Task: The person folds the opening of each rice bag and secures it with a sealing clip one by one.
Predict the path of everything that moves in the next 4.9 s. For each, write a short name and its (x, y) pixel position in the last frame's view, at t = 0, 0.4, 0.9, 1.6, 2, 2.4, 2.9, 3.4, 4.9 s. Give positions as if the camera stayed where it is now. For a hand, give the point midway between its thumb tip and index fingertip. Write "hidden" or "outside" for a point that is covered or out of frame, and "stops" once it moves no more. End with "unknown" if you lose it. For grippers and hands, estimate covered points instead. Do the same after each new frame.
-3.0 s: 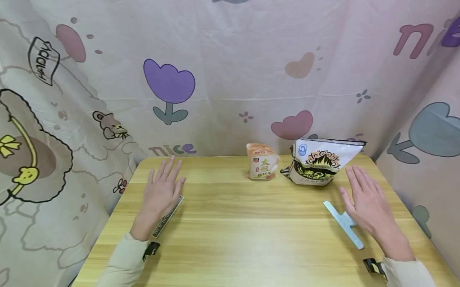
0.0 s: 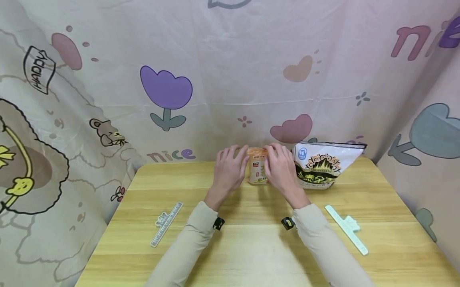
small orange and white rice bag: (258, 166) (258, 166) (257, 170) (250, 180) (245, 185) (240, 190) (235, 193) (237, 193) (241, 195)
left hand: (244, 152) (249, 150) (248, 159) (240, 169) (234, 175) (229, 177) (225, 179) (225, 178) (234, 178)
right hand: (262, 153) (258, 152) (259, 160) (252, 171) (247, 177) (241, 179) (236, 181) (236, 181) (248, 184)

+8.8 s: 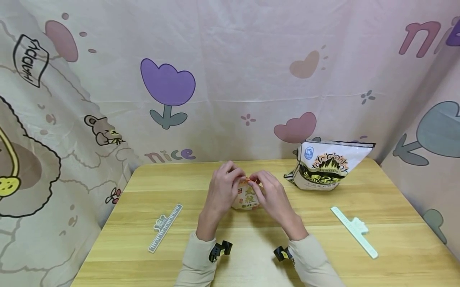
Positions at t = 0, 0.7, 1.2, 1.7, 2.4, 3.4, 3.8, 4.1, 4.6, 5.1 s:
right hand: (245, 183) (248, 185) (256, 190) (261, 192) (261, 193) (270, 201) (278, 203) (283, 206) (291, 208) (299, 210)

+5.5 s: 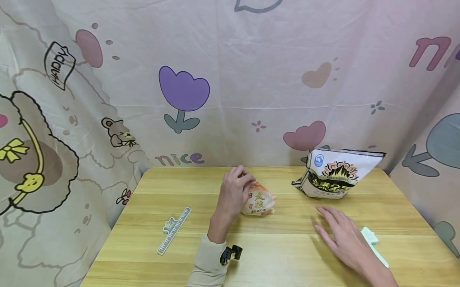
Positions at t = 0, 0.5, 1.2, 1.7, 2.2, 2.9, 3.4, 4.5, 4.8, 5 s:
mint green sealing clip: (370, 240) (370, 240) (370, 240) (370, 240) (370, 240) (362, 236) (363, 236) (372, 232) (367, 231) (368, 228)
right hand: (314, 219) (321, 222) (339, 225) (348, 227) (357, 228) (364, 233) (364, 232) (361, 232) (359, 231) (356, 230)

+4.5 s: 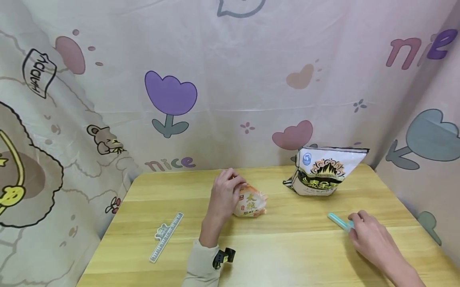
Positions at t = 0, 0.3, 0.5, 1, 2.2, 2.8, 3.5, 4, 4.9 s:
mint green sealing clip: (348, 226) (343, 226) (344, 223) (333, 218) (327, 202) (322, 196) (310, 186) (303, 182) (285, 176)
right hand: (350, 227) (348, 226) (345, 225) (340, 220) (321, 209) (312, 204) (302, 196) (294, 190) (276, 180)

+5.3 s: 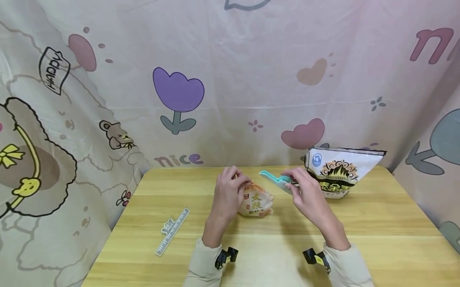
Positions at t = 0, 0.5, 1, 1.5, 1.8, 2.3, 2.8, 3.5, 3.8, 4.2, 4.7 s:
small orange and white rice bag: (255, 200) (255, 200) (255, 200) (254, 200) (254, 200) (254, 199) (254, 200) (250, 200) (249, 200) (248, 197) (234, 189)
mint green sealing clip: (280, 182) (271, 186) (265, 186) (261, 187) (260, 188) (258, 188) (257, 187) (252, 185) (250, 183) (246, 179) (227, 169)
left hand: (247, 184) (246, 183) (245, 183) (240, 182) (237, 180) (236, 180) (234, 180) (234, 181) (235, 180) (231, 177) (212, 168)
right hand: (281, 181) (274, 184) (270, 184) (265, 185) (264, 186) (262, 186) (260, 185) (251, 187) (249, 186) (246, 182) (227, 173)

